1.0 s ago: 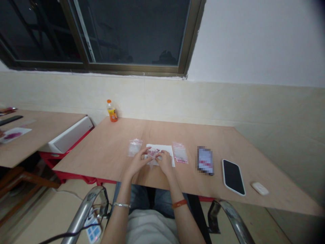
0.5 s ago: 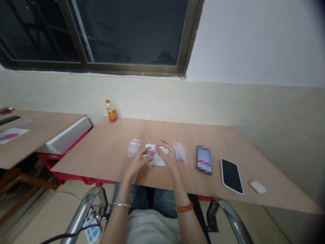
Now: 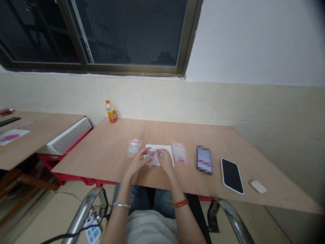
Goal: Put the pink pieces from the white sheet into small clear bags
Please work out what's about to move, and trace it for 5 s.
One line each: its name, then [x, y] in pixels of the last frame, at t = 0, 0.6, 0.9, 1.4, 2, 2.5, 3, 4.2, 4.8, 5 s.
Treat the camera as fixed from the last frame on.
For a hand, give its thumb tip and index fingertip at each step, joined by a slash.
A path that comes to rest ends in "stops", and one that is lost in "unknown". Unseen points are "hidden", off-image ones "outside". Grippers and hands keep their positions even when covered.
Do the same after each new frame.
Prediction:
small pink piece: hidden [160, 154] [160, 154] [161, 148] [150, 151] hidden hidden hidden hidden hidden
left hand: [152, 158]/[152, 149] [152, 158]/[151, 149] [152, 158]/[151, 149] [153, 158]/[152, 149] [152, 156]/[151, 149] [151, 150]/[150, 151] stops
right hand: [159, 154]/[156, 151] [162, 157]/[158, 154] [161, 156]/[158, 155] [161, 149]/[160, 149] [151, 153]/[150, 151] [158, 149]/[157, 148] [157, 147]/[155, 147] stops

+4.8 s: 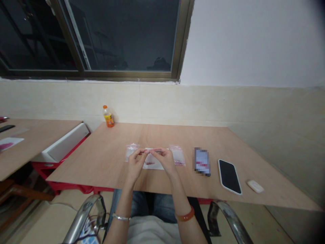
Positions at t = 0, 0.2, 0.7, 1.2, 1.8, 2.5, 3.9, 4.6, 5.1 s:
small clear zip bag: [150, 158] [150, 157] [150, 157] [150, 156] [165, 155] [178, 159] [177, 157] hidden hidden
left hand: [148, 152]/[149, 153] [148, 151]/[148, 153] [147, 151]/[147, 151] [145, 149]/[146, 152] [166, 158]/[162, 152] [174, 166]/[176, 163] [178, 172]/[178, 164] [141, 154]/[141, 150] [129, 159]/[127, 155]
right hand: [152, 152]/[150, 151] [152, 150]/[151, 150] [156, 149]/[152, 149] [160, 148]/[155, 150] [172, 156]/[172, 159] [183, 160]/[182, 160] [178, 157]/[177, 157] [173, 152]/[174, 148] unknown

